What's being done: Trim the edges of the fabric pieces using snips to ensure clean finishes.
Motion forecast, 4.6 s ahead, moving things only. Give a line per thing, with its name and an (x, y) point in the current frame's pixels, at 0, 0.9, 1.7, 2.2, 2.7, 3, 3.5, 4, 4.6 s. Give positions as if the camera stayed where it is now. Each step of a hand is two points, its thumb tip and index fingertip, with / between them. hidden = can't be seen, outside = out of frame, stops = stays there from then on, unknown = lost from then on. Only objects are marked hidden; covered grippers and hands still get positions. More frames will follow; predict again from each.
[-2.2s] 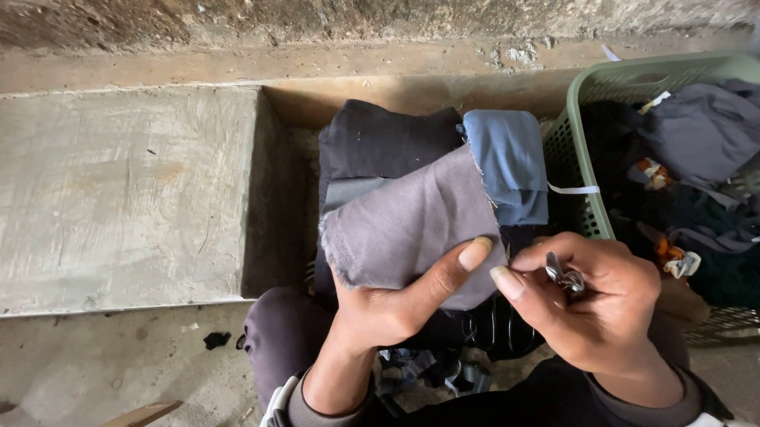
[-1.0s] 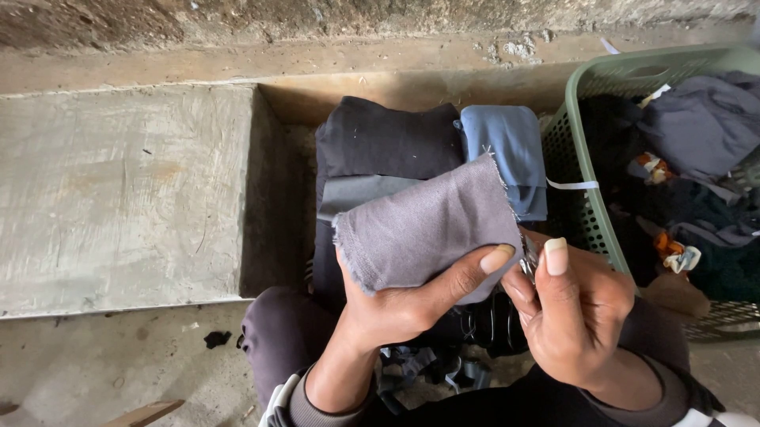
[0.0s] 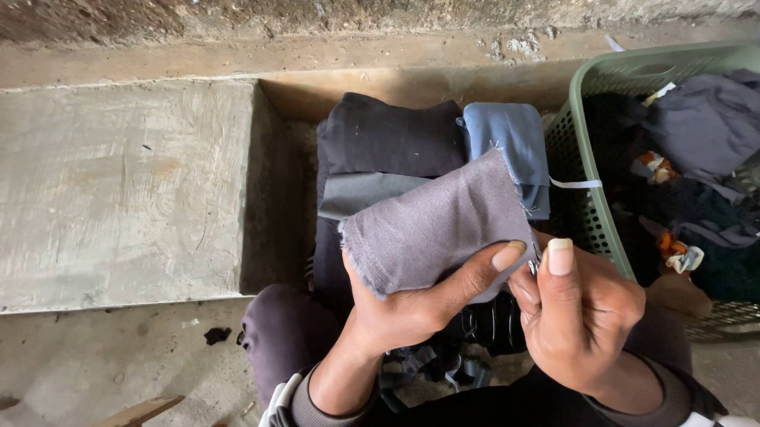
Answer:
gray-purple fabric piece: (439, 223) (454, 231) (457, 234) (457, 232) (462, 233) (465, 234) (471, 235) stops
metal thread snips: (534, 253) (546, 248) (545, 251) (544, 248) (551, 247) (553, 245) (558, 243) stops
left hand: (499, 265)/(477, 258) (520, 262)/(500, 260) (521, 261)/(499, 243) (520, 258)/(496, 243) (524, 261)/(507, 240) (529, 263)/(510, 255) (534, 266)/(510, 260) (535, 265)/(518, 251) (536, 263)/(515, 247)
right hand: (554, 246)/(540, 311) (564, 247)/(549, 311) (562, 245)/(556, 312) (561, 243)/(553, 308) (567, 243)/(553, 309) (570, 240)/(553, 307) (574, 241)/(556, 306) (577, 240)/(551, 306) (579, 238)/(553, 300)

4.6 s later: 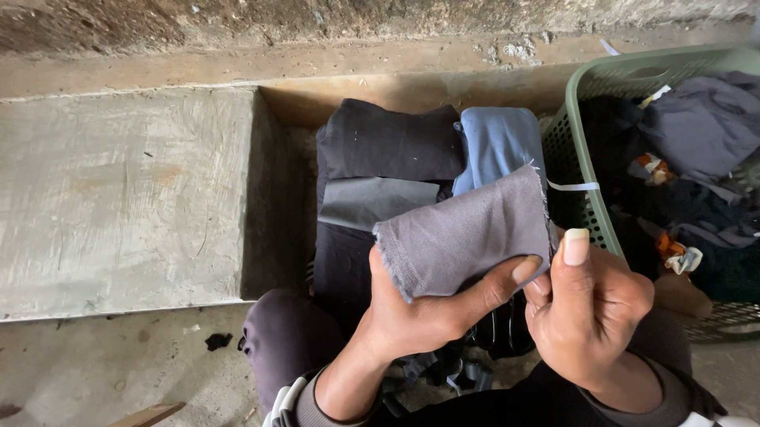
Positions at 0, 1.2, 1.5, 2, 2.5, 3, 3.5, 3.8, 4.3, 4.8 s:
gray-purple fabric piece: (467, 235) (478, 237) (460, 233) (417, 217) (431, 218) (444, 221) (447, 224) (450, 225) (455, 226) (466, 230)
metal thread snips: (553, 241) (561, 232) (572, 244) (557, 271) (548, 261) (536, 254) (535, 253) (536, 253) (541, 246) (549, 242)
left hand: (527, 263)/(507, 248) (535, 272)/(524, 231) (520, 263)/(501, 209) (465, 245)/(440, 216) (491, 249)/(466, 207) (506, 251)/(491, 226) (510, 253)/(489, 246) (510, 252)/(486, 236) (511, 256)/(485, 230) (527, 259)/(523, 245)
right hand: (570, 238)/(546, 300) (582, 232)/(549, 298) (542, 259)/(538, 253) (504, 262)/(515, 266) (574, 250)/(519, 251) (557, 244)/(540, 308) (556, 243)/(534, 305) (560, 248)/(531, 307) (561, 245)/(532, 305) (573, 241)/(543, 299)

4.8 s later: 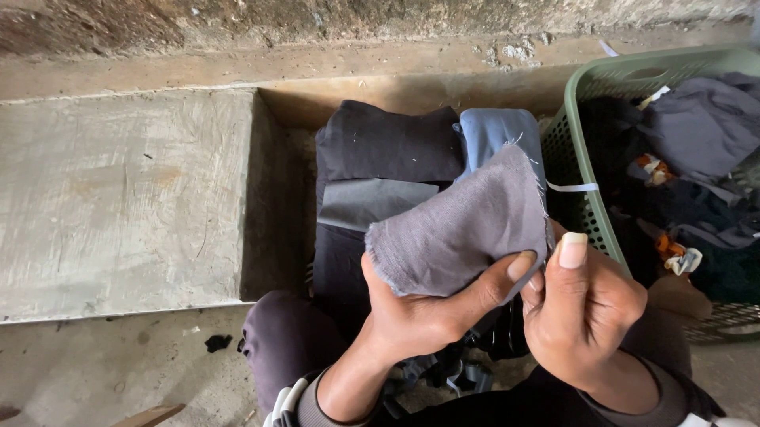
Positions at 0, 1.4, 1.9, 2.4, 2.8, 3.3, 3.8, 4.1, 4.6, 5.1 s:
gray-purple fabric piece: (467, 230) (474, 234) (479, 233) (488, 235) (487, 238) (496, 240) (471, 229) (454, 212) (437, 216) (435, 213)
metal thread snips: (550, 242) (560, 233) (561, 233) (570, 227) (571, 226) (579, 221) (589, 249) (579, 262) (563, 261) (574, 247)
left hand: (527, 259)/(523, 245) (529, 262)/(511, 261) (532, 266)/(521, 243) (539, 272)/(519, 252) (537, 276)/(517, 253) (546, 277)/(534, 253) (530, 261)/(513, 220) (476, 270)/(470, 235) (484, 246)/(465, 215) (487, 248)/(466, 198)
right hand: (573, 241)/(543, 299) (582, 239)/(549, 297) (583, 237)/(563, 302) (593, 235)/(575, 297) (592, 236)/(575, 299) (598, 233)/(581, 303) (539, 232)/(543, 235) (529, 248)/(536, 244) (648, 339)/(517, 261) (656, 240)/(560, 281)

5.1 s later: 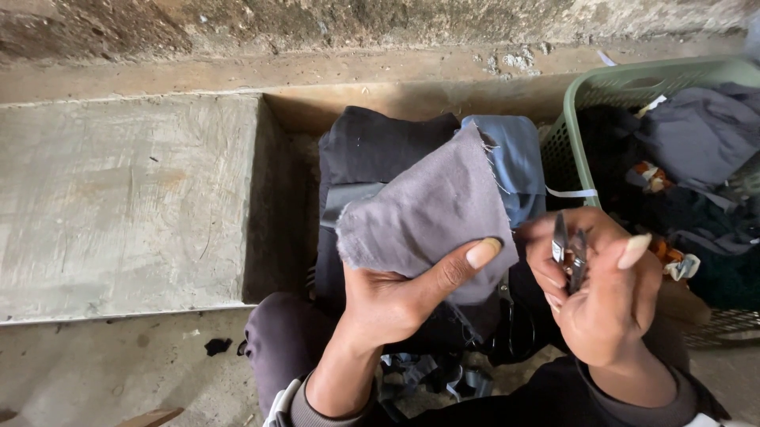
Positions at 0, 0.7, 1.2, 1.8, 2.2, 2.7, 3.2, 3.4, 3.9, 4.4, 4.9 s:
gray-purple fabric piece: (435, 216) (449, 221) (451, 222) (453, 223) (453, 224) (452, 223) (451, 224) (451, 224) (452, 224) (459, 228) (466, 232)
metal thread snips: (569, 250) (535, 244) (535, 243) (535, 243) (537, 246) (533, 245) (530, 234) (532, 238) (532, 238) (542, 232) (545, 236)
left hand: (484, 251)/(465, 202) (502, 254)/(476, 264) (506, 253)/(443, 285) (509, 250)/(451, 287) (511, 250)/(454, 286) (509, 251)/(443, 291) (508, 249)/(432, 292) (504, 249)/(446, 288) (511, 250)/(435, 293) (515, 253)/(458, 285) (516, 260)/(443, 299)
right hand: (646, 243)/(556, 283) (557, 239)/(542, 300) (555, 238)/(543, 301) (553, 238)/(539, 299) (558, 241)/(537, 304) (552, 241)/(539, 301) (548, 241)/(546, 304) (554, 241)/(541, 301) (548, 237)/(540, 300) (564, 234)/(542, 297) (565, 237)/(541, 298)

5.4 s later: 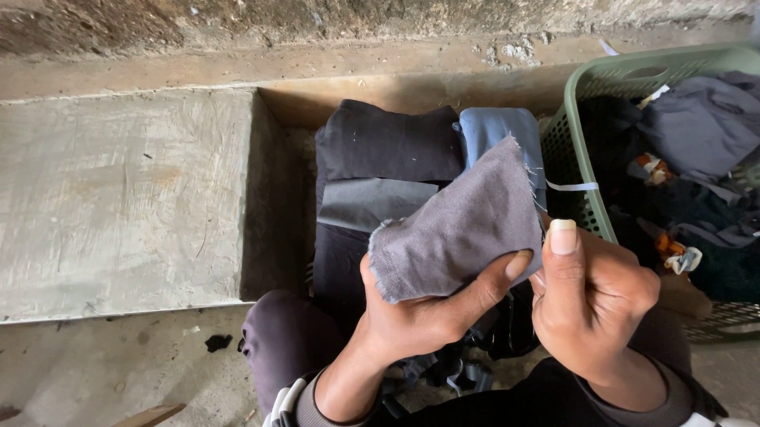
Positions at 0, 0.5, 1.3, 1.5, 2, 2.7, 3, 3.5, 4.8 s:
gray-purple fabric piece: (464, 229) (465, 231) (482, 238) (482, 238) (483, 239) (490, 241) (495, 244) (501, 246) (508, 243)
metal thread snips: (544, 229) (546, 228) (562, 227) (562, 227) (561, 224) (569, 228) (575, 225) (581, 222) (590, 217)
left hand: (517, 259)/(448, 297) (520, 262)/(459, 296) (528, 273)/(471, 297) (530, 275)/(469, 299) (531, 278)/(479, 292) (537, 282)/(513, 265) (540, 285)/(522, 256) (544, 287)/(523, 269) (548, 287)/(532, 265)
right hand: (561, 231)/(548, 293) (570, 228)/(546, 293) (584, 230)/(580, 302) (583, 230)/(582, 303) (580, 232)/(577, 302) (588, 234)/(583, 305) (595, 233)/(587, 304) (603, 230)/(584, 304) (611, 223)/(591, 302)

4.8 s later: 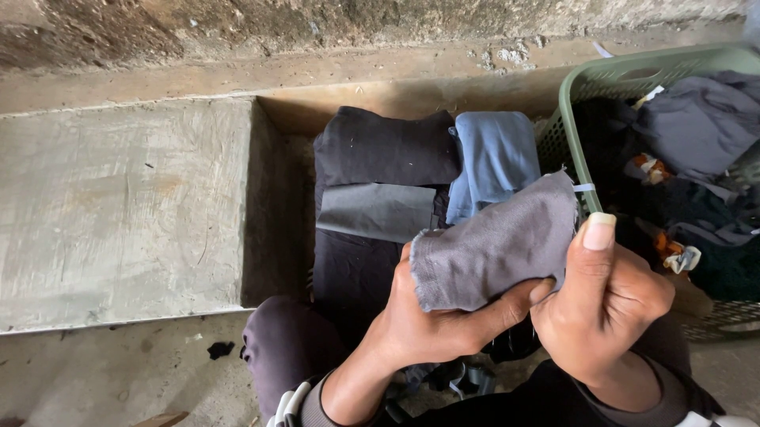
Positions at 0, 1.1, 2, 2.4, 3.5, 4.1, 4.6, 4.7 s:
gray-purple fabric piece: (499, 246) (487, 237) (446, 237) (435, 228) (423, 224) (422, 225) stops
metal thread snips: (578, 218) (613, 235) (581, 259) (598, 231) (518, 249) (518, 251) (532, 235) (526, 239)
left hand: (538, 288)/(522, 266) (529, 294)/(516, 248) (485, 239)/(490, 230) (476, 239)/(471, 242) (496, 259)/(477, 263) (493, 256)/(458, 283) (490, 256)/(490, 240) (481, 250)/(479, 251)
right hand: (598, 224)/(581, 302) (549, 225)/(558, 226) (522, 247)/(527, 257) (553, 220)/(534, 233) (539, 249)/(566, 306) (532, 248)/(557, 307) (558, 234)/(563, 307) (549, 236)/(566, 303)

